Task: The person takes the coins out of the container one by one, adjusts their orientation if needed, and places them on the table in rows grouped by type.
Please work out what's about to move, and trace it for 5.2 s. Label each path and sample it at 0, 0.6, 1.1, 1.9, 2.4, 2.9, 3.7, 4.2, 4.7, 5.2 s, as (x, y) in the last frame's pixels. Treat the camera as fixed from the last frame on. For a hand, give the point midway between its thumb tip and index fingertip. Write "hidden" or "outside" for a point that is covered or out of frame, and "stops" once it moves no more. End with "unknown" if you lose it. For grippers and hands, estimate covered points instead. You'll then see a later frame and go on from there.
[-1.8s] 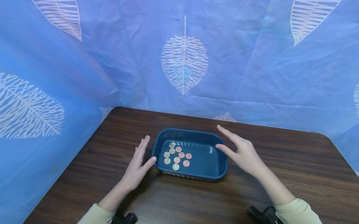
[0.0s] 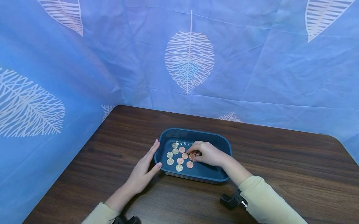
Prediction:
copper coin: (192, 157) (194, 157) (194, 156) (193, 153) (220, 142) (247, 145) (236, 161) stops
right hand: (193, 157) (196, 158) (195, 158) (194, 155) (223, 143) (248, 145) (237, 160) (237, 161) (237, 160) (237, 142)

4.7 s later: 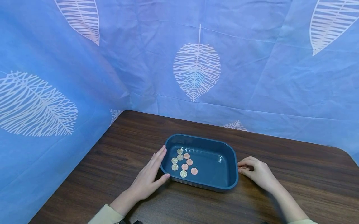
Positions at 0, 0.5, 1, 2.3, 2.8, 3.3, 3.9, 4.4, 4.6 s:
copper coin: (190, 162) (190, 162) (190, 162) (190, 165) (192, 166) (194, 167) (193, 164) (192, 160) (201, 157)
right hand: (241, 168) (242, 149) (198, 151) (193, 166) (195, 167) (197, 168) (195, 166) (195, 161) (205, 156)

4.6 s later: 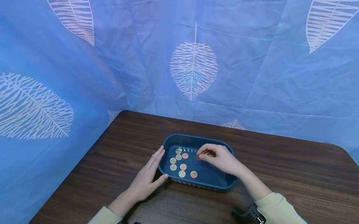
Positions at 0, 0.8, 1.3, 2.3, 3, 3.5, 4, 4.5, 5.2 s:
copper coin: (199, 157) (242, 161) (246, 170) stops
right hand: (203, 156) (246, 160) (249, 168) (248, 170) (247, 157) (216, 153) (194, 165) (194, 172) (195, 175)

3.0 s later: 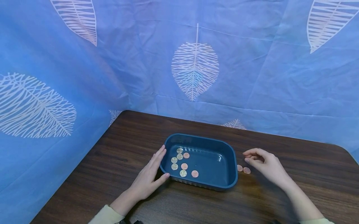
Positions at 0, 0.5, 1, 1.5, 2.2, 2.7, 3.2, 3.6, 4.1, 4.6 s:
copper coin: (195, 174) (195, 174) (195, 174) (195, 174) (194, 174) (196, 174) (196, 174) (197, 167) (218, 158) (235, 161)
right hand: (248, 157) (218, 152) (195, 164) (195, 171) (196, 175) (199, 175) (198, 176) (198, 169) (219, 158) (238, 161)

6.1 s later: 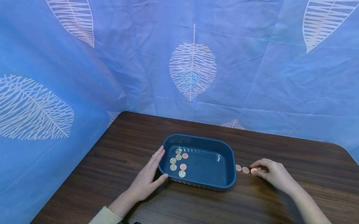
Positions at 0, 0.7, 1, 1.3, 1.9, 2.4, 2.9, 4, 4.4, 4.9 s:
right hand: (255, 171) (255, 171) (253, 164) (242, 156) (197, 159) (187, 171) (187, 175) stops

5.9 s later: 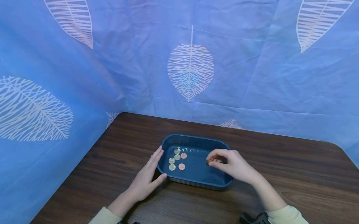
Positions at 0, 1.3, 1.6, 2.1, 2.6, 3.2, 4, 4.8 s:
gold coin: (209, 162) (238, 177) stops
right hand: (212, 163) (241, 175) (241, 175) (240, 176) (242, 168) (196, 153) (182, 163) (184, 168)

